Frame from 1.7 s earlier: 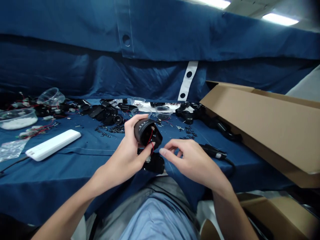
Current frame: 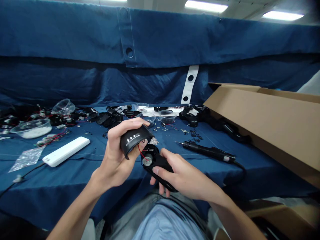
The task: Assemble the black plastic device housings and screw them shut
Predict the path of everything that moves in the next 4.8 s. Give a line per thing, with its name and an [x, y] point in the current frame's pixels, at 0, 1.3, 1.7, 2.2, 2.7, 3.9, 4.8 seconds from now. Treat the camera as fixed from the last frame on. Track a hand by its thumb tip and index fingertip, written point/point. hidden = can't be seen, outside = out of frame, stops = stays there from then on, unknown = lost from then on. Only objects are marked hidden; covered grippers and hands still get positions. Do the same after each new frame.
black curved housing cover with white markings: [135, 139] [152, 132] [156, 132] [137, 146] [123, 147] [176, 176] [208, 239]
black plastic housing body with handle: [158, 167] [166, 140] [167, 139] [144, 159] [136, 158] [182, 208] outside
black corded electric screwdriver: [207, 151] [207, 151] [207, 151] [207, 151] [207, 151] [188, 159] [216, 122]
left hand: [146, 144]/[141, 126] [159, 146]/[151, 119] [163, 145]/[152, 122] [141, 143]/[146, 138] [110, 133]/[130, 139] [203, 191]/[196, 152] outside/[222, 239]
right hand: [151, 167]/[155, 169] [157, 151]/[163, 137] [159, 150]/[161, 143] [147, 166]/[139, 156] [147, 164]/[137, 153] [206, 200]/[203, 183] [213, 111]/[217, 116]

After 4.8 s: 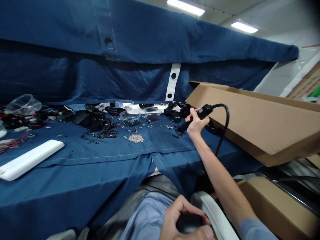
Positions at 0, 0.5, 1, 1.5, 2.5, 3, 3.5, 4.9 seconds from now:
black curved housing cover with white markings: [189, 223] [157, 159] [157, 158] [156, 159] [157, 161] [163, 163] [163, 164] [147, 148]
black plastic housing body with handle: [193, 229] [158, 194] [161, 184] [159, 184] [161, 171] [160, 192] [160, 193] [146, 175]
black corded electric screwdriver: [195, 118] [241, 133] [253, 141] [264, 146] [268, 147] [273, 156] [272, 160] [198, 124]
left hand: [214, 229]/[200, 220] [175, 153]/[172, 151] [171, 149]/[173, 156] [173, 153]/[174, 154] [172, 158]/[173, 150] [165, 148]/[165, 155] [166, 148]/[163, 157] [163, 141]/[160, 148]
right hand: [192, 108]/[196, 112] [246, 118]/[244, 123] [289, 128]/[266, 131] outside/[290, 136] outside/[294, 135] outside/[300, 149] [312, 150]/[279, 160] [196, 114]/[198, 118]

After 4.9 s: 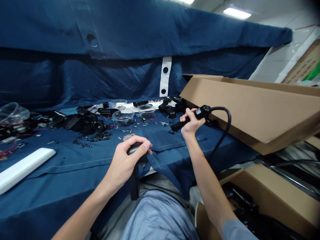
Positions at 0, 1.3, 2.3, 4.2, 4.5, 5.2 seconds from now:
black curved housing cover with white markings: [135, 149] [153, 139] [150, 140] [156, 164] [159, 163] [151, 165]
black plastic housing body with handle: [134, 179] hidden hidden [159, 190] [162, 190] [156, 186]
black corded electric screwdriver: [190, 119] [228, 121] [256, 130] hidden [256, 159] [245, 152]
left hand: [151, 141]/[150, 148] [162, 137]/[160, 137] [166, 151]/[157, 148] [149, 141]/[155, 160] [152, 140]/[158, 159] [148, 145]/[149, 165]
right hand: [187, 109]/[190, 112] [232, 107]/[226, 114] [265, 114]/[254, 123] unknown

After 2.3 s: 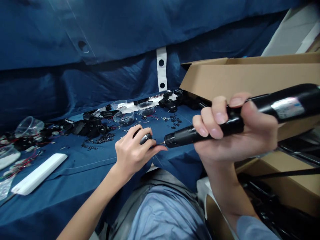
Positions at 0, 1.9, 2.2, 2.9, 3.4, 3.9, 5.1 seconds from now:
black curved housing cover with white markings: [145, 138] [146, 163] [149, 161] [142, 163] [158, 212] hidden [126, 200]
black plastic housing body with handle: hidden [147, 188] [151, 188] [146, 184] [153, 232] hidden [118, 181]
black corded electric screwdriver: [240, 119] hidden [235, 152] [219, 146] [216, 113] [172, 119] [166, 141]
left hand: [162, 148]/[154, 145] [137, 140]/[145, 159] [140, 139]/[148, 157] [137, 144]/[140, 164] [159, 189]/[163, 191] unknown

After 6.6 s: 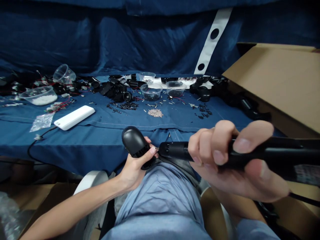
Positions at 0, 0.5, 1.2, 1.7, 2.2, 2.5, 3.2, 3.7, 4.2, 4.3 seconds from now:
black curved housing cover with white markings: [146, 161] [134, 135] [140, 134] [138, 134] [137, 132] [138, 134] [133, 139] stops
black plastic housing body with handle: [137, 144] [144, 147] [147, 149] [147, 152] [144, 149] [144, 150] [141, 152] stops
black corded electric screwdriver: [240, 153] [241, 152] [238, 143] [271, 122] [242, 101] [236, 99] [234, 124] [233, 125] [234, 129] [233, 128]
left hand: [157, 149]/[148, 142] [162, 154]/[155, 141] [157, 172]/[159, 145] [161, 160]/[161, 144] [158, 149]/[159, 142] [159, 149]/[159, 144] [154, 150]/[155, 142] [155, 150]/[152, 142] [154, 147]/[150, 141] [154, 147]/[149, 141]
right hand: [253, 163]/[246, 157] [254, 165]/[247, 158] [230, 150]/[227, 151] [265, 114]/[257, 118] [244, 86]/[246, 91] [234, 88]/[238, 92] [267, 112]/[243, 112] [259, 112]/[241, 114] [254, 116]/[240, 117] [249, 115]/[237, 118]

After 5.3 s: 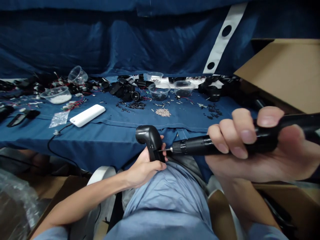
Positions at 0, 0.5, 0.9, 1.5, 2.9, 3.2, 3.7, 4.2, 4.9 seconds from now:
black curved housing cover with white markings: [145, 133] [150, 139] [144, 137] [133, 127] [143, 100] [146, 96] [146, 97] stops
black plastic housing body with handle: [155, 149] [159, 156] [154, 152] [142, 141] [148, 110] [150, 105] [151, 108] [154, 109] [151, 107]
black corded electric screwdriver: [247, 139] [247, 144] [240, 153] [198, 99] [226, 101] [238, 99] [234, 100] [230, 101] [234, 102]
left hand: [167, 169]/[164, 139] [167, 176]/[168, 146] [166, 169]/[163, 142] [152, 144]/[150, 131] [163, 118]/[160, 112] [164, 112]/[160, 107] [167, 115]/[162, 109] [168, 117]/[165, 111] [165, 112]/[162, 110]
right hand: [300, 126]/[271, 130] [279, 145]/[255, 149] [277, 161]/[253, 163] [197, 87]/[199, 90] [234, 86]/[228, 93] [247, 84]/[240, 90] [243, 83]/[237, 91] [238, 86]/[234, 92] [245, 86]/[239, 93]

